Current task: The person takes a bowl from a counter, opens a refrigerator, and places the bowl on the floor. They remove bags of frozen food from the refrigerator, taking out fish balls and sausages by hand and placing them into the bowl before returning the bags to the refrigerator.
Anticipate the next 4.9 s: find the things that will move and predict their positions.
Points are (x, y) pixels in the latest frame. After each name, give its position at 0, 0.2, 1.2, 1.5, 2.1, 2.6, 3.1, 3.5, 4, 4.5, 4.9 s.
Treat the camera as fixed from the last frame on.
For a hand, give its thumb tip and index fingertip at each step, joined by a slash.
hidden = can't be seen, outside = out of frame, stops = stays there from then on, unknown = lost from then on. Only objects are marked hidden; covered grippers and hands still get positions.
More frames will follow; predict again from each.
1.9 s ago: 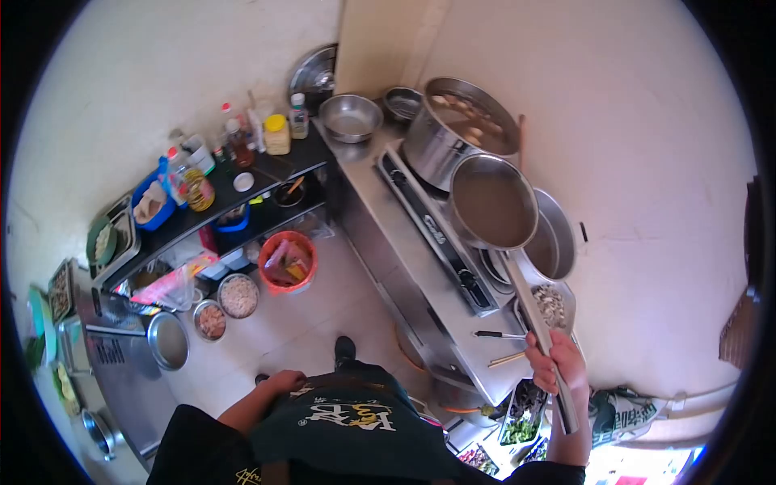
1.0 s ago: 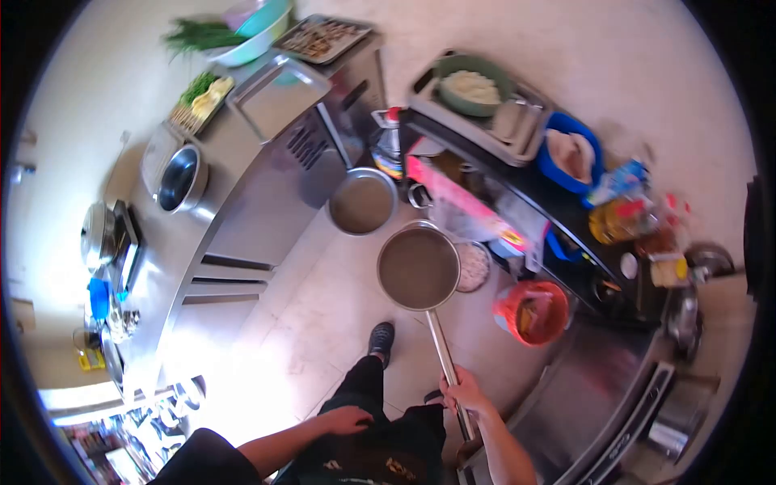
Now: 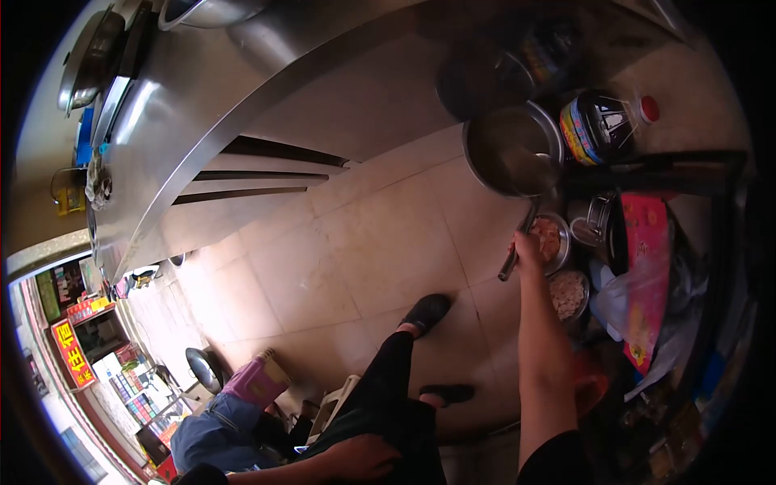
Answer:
long-handled steel ladle: (531, 170) (540, 170) (555, 202) (571, 349) hidden hidden outside hidden hidden outside outside
left hand: (391, 468)/(399, 455) (392, 468)/(399, 456) (386, 471)/(394, 461) (408, 471)/(414, 460) (449, 480)/(450, 469) outside outside/(446, 477) (439, 481)/(447, 470) (464, 479)/(467, 468) outside outside
right hand: (514, 230)/(514, 236) (521, 241)/(523, 242) (558, 295)/(544, 288) outside unknown

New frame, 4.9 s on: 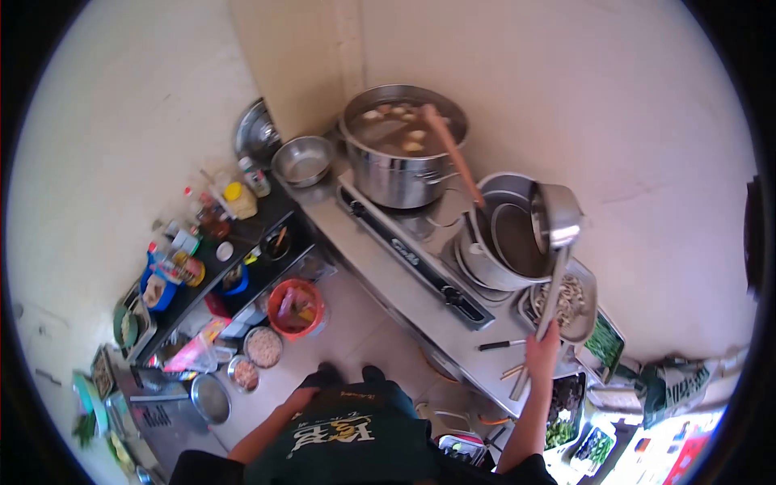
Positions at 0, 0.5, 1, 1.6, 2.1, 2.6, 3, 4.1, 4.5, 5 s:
long-handled steel ladle: (555, 218) (536, 262) (304, 154) (310, 153) (308, 154) (308, 154) (308, 154) hidden hidden hidden
steel refrigerator door: (188, 455) (188, 455) (188, 455) (188, 455) (188, 455) (188, 455) (188, 455) (208, 470) (195, 435) (198, 396)
left hand: (318, 397)/(322, 390) (327, 365)/(330, 362) (311, 339)/(317, 339) (293, 323)/(299, 325) (298, 325)/(304, 327) (264, 400)/(268, 398) (273, 431)/(276, 431) (275, 465)/(277, 464) (262, 470)/(265, 468) outside
right hand: (535, 336)/(545, 321) (505, 330)/(494, 327) (307, 209)/(304, 208) (329, 174)/(314, 181) (321, 236)/(308, 253) (273, 333)/(271, 343) (293, 352)/(296, 359) outside (229, 459)/(228, 457) (216, 388)/(220, 388)

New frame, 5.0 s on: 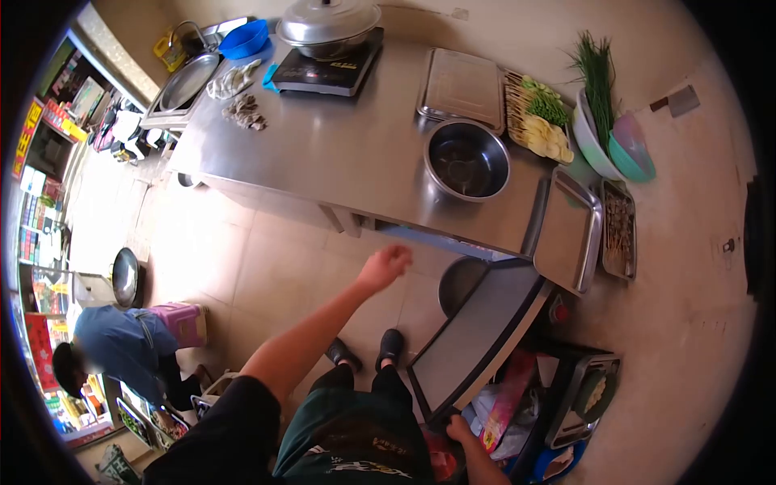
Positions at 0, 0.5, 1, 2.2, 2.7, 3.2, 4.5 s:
steel bowl with dark interior: (467, 161) (468, 168) (382, 334) (382, 276) stops
steel refrigerator door: (479, 337) (496, 342) (497, 312) stops
blue frozen food bag: hidden hidden hidden (422, 203) (422, 203) (422, 203) (384, 274)
left hand: (408, 257)/(405, 255) (440, 190)/(435, 192) (354, 336)/(352, 331) (365, 271)/(364, 266) (370, 277)/(370, 272) (373, 284)/(373, 279) (367, 275)/(370, 264)
right hand: (449, 424)/(447, 418) (479, 405)/(473, 393) (430, 353)/(427, 348) (453, 237)/(455, 233) (456, 222)/(470, 218) (449, 232)/(457, 226) (397, 257)/(392, 260)

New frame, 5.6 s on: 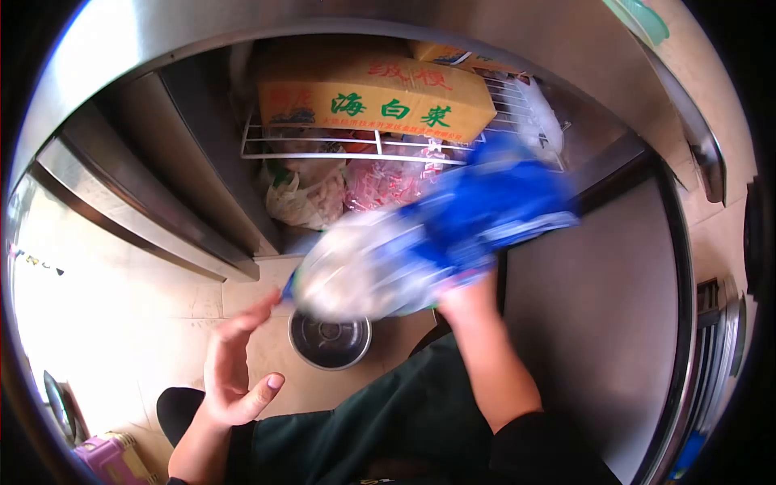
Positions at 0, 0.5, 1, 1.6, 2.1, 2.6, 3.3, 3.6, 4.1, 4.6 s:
blue frozen food bag: (436, 236) (554, 106) (549, 112) stops
clear red-printed bag of pink fish balls: (381, 184) (381, 184) (377, 186) (367, 193) (386, 189) stops
left hand: (283, 382)/(260, 319) (331, 400)/(340, 393) (324, 393)/(330, 379) (310, 361)/(311, 347) (376, 213)/(373, 210) (362, 184)/(362, 181) (366, 201)/(366, 197) (366, 201)/(366, 197) (367, 209)/(366, 205) (366, 202)/(364, 197)
right hand: (432, 241)/(437, 223) (555, 98)/(549, 96) (364, 201)/(371, 188) (401, 166)/(392, 159) (402, 200)/(405, 199) (349, 269)/(355, 259) (329, 275)/(336, 266) (333, 270)/(340, 265) (331, 276)/(339, 274) (345, 240)/(348, 244)

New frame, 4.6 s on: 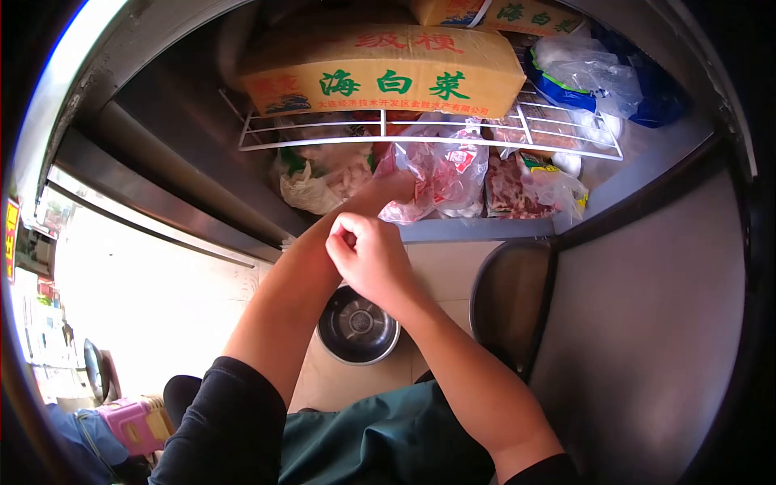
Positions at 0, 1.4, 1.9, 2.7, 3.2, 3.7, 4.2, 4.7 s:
clear red-printed bag of pink fish balls: (418, 176) (333, 196) (221, 361) (384, 269) (424, 286) (420, 259) (409, 265) (407, 268)
handful of pink fish balls: hidden hidden hidden (318, 328) (357, 324) stops
single pink fish ball: hidden hidden hidden hidden (291, 380) (284, 363) (329, 314) hidden
left hand: (402, 190)/(401, 185) (339, 237)/(332, 210) (228, 402)/(233, 357) (318, 324)/(327, 317) (285, 380)/(263, 364) (286, 357)/(285, 367) (336, 317)/(331, 319) (357, 330)/(354, 314)
right hand: (336, 236)/(340, 240) (370, 206)/(366, 226) (252, 380)/(212, 329) (425, 279)/(408, 258) (471, 268)/(463, 241) (455, 248)/(448, 223) (435, 239)/(428, 220) unknown

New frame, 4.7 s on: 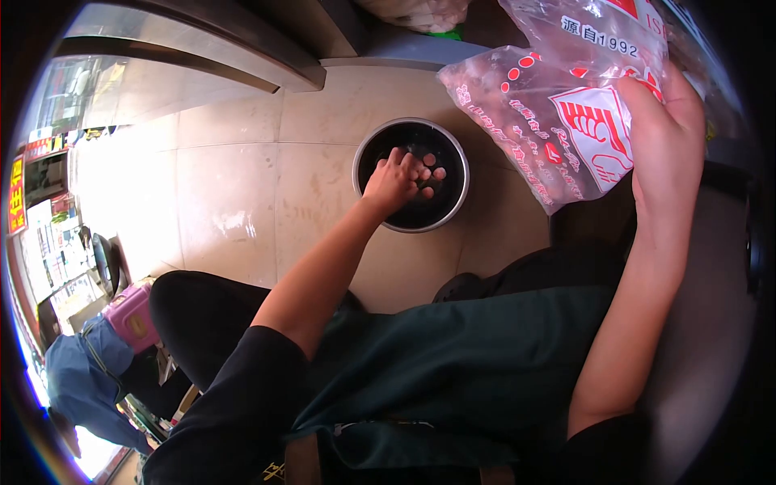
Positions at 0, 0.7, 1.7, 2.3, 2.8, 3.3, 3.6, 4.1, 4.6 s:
clear red-printed bag of pink fish balls: (562, 103) (553, 107) (525, 39) (219, 109) (278, 140) (524, 17) (522, 32) (520, 36) (493, 38)
left hand: (410, 186)/(410, 164) (414, 171)/(426, 154) outside (211, 142)/(211, 133) (293, 150)/(324, 107) (519, 50)/(515, 48) (547, 41)/(544, 38) (558, 64)/(548, 51) (464, 11)/(478, 9)

